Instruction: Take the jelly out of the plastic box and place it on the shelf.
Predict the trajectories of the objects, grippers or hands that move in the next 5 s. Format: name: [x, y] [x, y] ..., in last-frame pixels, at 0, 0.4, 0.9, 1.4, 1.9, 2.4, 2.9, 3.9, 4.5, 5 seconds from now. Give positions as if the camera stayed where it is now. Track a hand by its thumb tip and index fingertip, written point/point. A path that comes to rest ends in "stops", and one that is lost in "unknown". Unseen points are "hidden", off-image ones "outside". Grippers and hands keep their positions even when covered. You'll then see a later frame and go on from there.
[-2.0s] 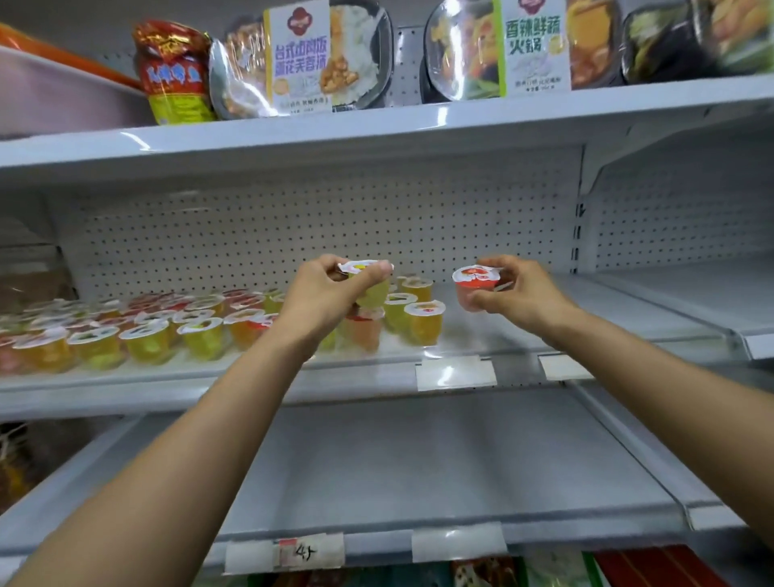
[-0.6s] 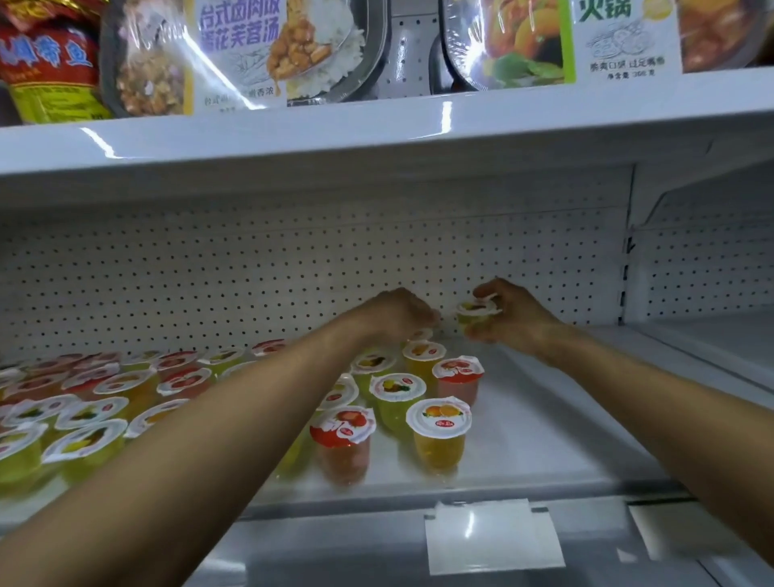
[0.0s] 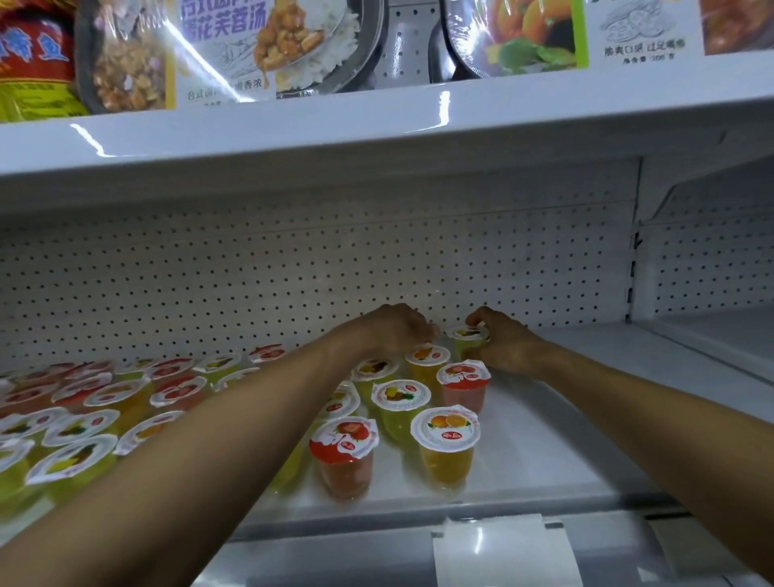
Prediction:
left hand: [439, 326]/[427, 335] [435, 316]/[419, 287] outside/[304, 563] unknown
right hand: [458, 356]/[464, 323] [486, 336]/[485, 297] outside/[480, 516] outside outside outside outside outside outside outside

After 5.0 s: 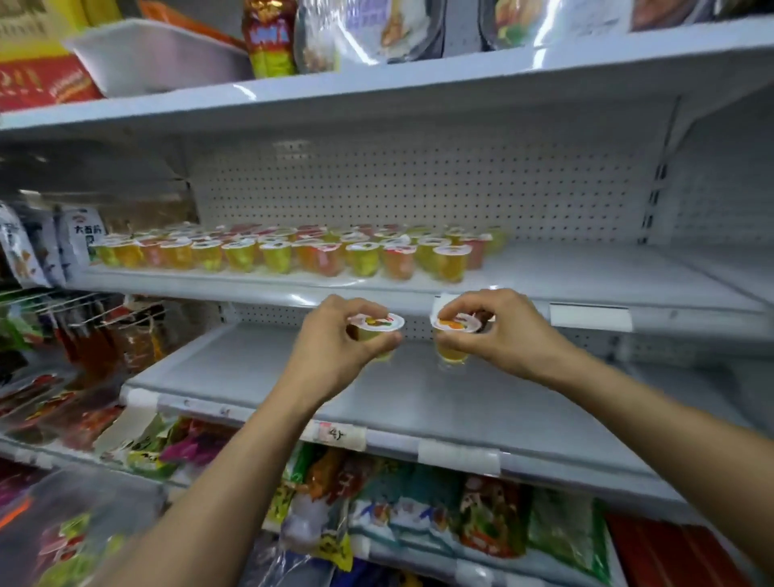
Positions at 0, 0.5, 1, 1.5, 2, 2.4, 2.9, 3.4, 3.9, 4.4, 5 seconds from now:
orange jelly cup: [453, 336] [521, 241] [506, 241] stops
green jelly cup: [379, 334] [437, 226] [444, 207] [475, 208] [498, 255] stops
left hand: [403, 335]/[393, 318] [461, 221]/[449, 213] [469, 197]/[459, 191] [494, 199]/[470, 192] [480, 254]/[463, 235] [459, 254]/[458, 239] [452, 283]/[444, 252] [318, 411]/[303, 375] [70, 453]/[63, 427] outside [76, 555]/[68, 540]
right hand: [435, 339]/[440, 327] [508, 240]/[511, 233] [493, 239]/[498, 234] [492, 219]/[488, 181] [491, 266]/[491, 242] [487, 269]/[486, 245] [515, 282]/[506, 254] [373, 392]/[359, 363] [138, 430]/[130, 407] [68, 490]/[68, 478] [114, 540]/[112, 530]

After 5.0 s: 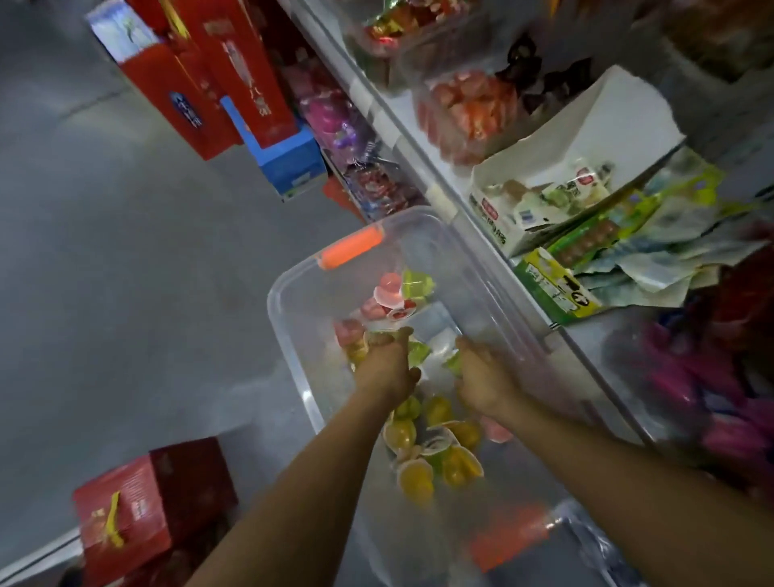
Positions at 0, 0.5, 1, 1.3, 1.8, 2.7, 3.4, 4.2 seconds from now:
green jelly cup: [453, 361] [471, 393] [501, 448] outside hidden hidden hidden hidden
green jelly cup: [417, 352] [429, 355] [417, 439] outside hidden hidden hidden hidden
left hand: [417, 369]/[407, 325] [423, 356]/[418, 332] [442, 457]/[421, 410] outside unknown
right hand: [462, 378]/[456, 346] [450, 367]/[451, 344] [477, 452]/[493, 413] outside unknown

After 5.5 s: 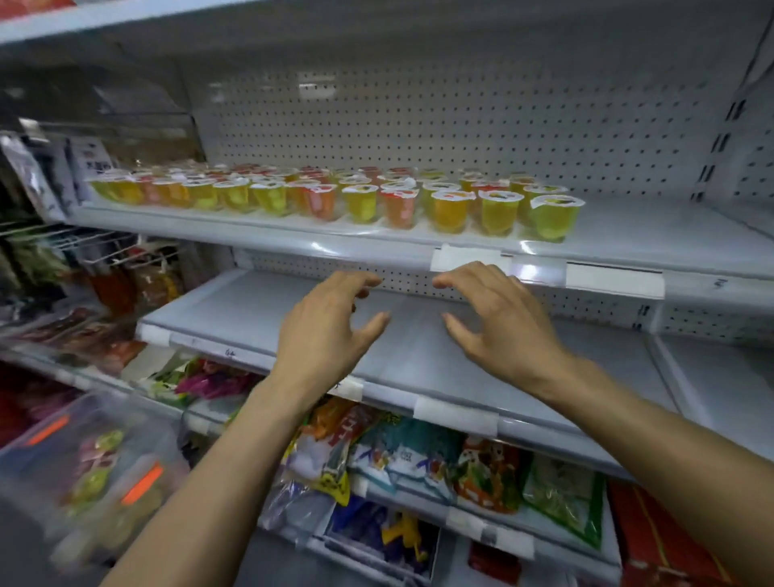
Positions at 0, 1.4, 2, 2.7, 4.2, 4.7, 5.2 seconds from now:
orange jelly cup: hidden hidden [153, 492] [124, 461] [459, 343] [620, 206] [567, 171]
green jelly cup: hidden hidden [96, 482] [82, 472] [391, 327] [519, 188] [494, 138]
left hand: [388, 313]/[379, 276] [43, 452]/[42, 449] [96, 476]/[83, 476] [86, 463]/[80, 458] [406, 342]/[397, 302] [538, 202]/[531, 166] [505, 142]/[505, 117]
right hand: [448, 317]/[437, 285] [98, 441]/[106, 434] [135, 486]/[150, 477] [103, 462]/[108, 453] [448, 346]/[451, 324] [606, 204]/[615, 184] [558, 173]/[565, 157]

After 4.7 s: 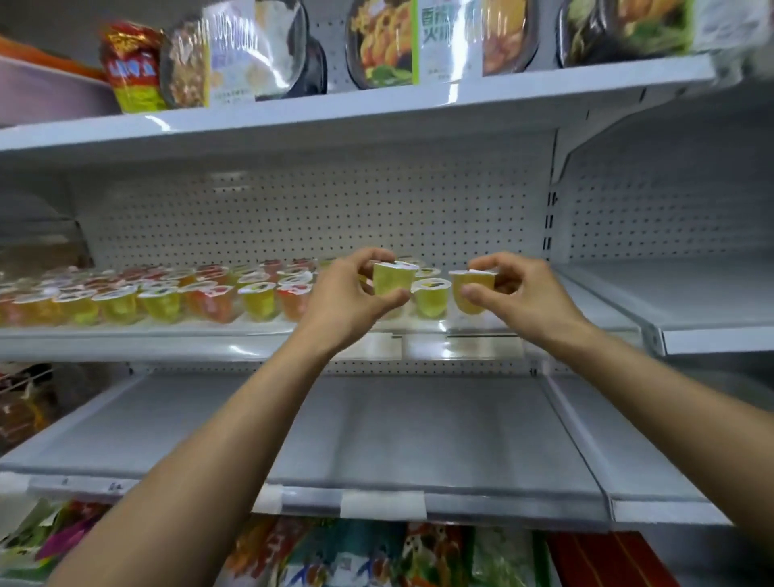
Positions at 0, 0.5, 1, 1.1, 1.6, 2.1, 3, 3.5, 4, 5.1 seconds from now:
orange jelly cup: [472, 289] [446, 252] [438, 261] [437, 259] [435, 253] [435, 253] hidden hidden hidden hidden
green jelly cup: [393, 281] [380, 231] [388, 232] [392, 232] [439, 232] [449, 269] stops
left hand: [410, 291]/[400, 262] [389, 234]/[386, 214] [397, 234]/[393, 218] [399, 234]/[396, 218] [423, 247]/[424, 216] [408, 266]/[415, 262] [393, 335]/[385, 292] [200, 476]/[189, 427] outside outside
right hand: [462, 288]/[466, 272] [438, 254]/[442, 240] [428, 262]/[433, 252] [430, 259]/[432, 249] [433, 229]/[433, 217] [441, 273]/[442, 259] [464, 329]/[455, 301] [273, 460]/[259, 413] outside outside

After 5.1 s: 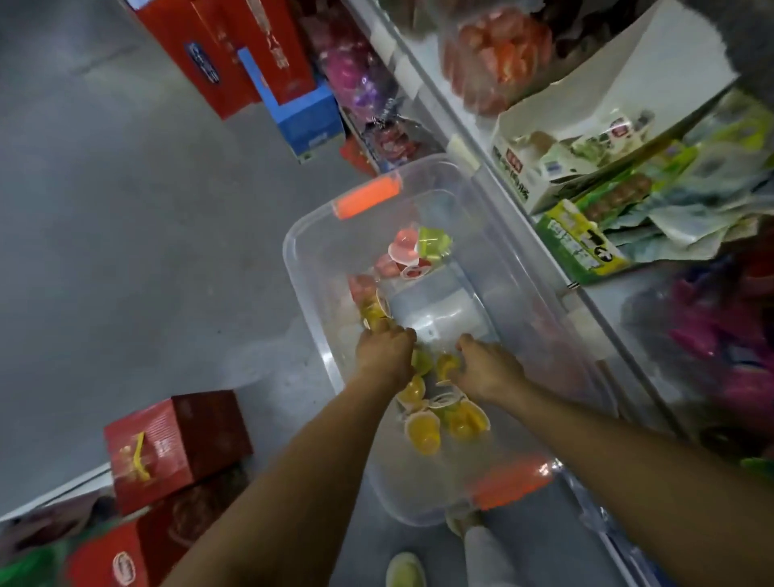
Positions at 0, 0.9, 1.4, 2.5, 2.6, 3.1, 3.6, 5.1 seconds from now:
orange jelly cup: [447, 366] [486, 366] outside hidden hidden hidden hidden hidden
green jelly cup: [420, 359] [430, 362] outside hidden hidden hidden hidden hidden
left hand: [413, 359]/[412, 338] [449, 385]/[431, 337] outside unknown
right hand: [446, 365]/[460, 354] [470, 367]/[492, 355] outside unknown

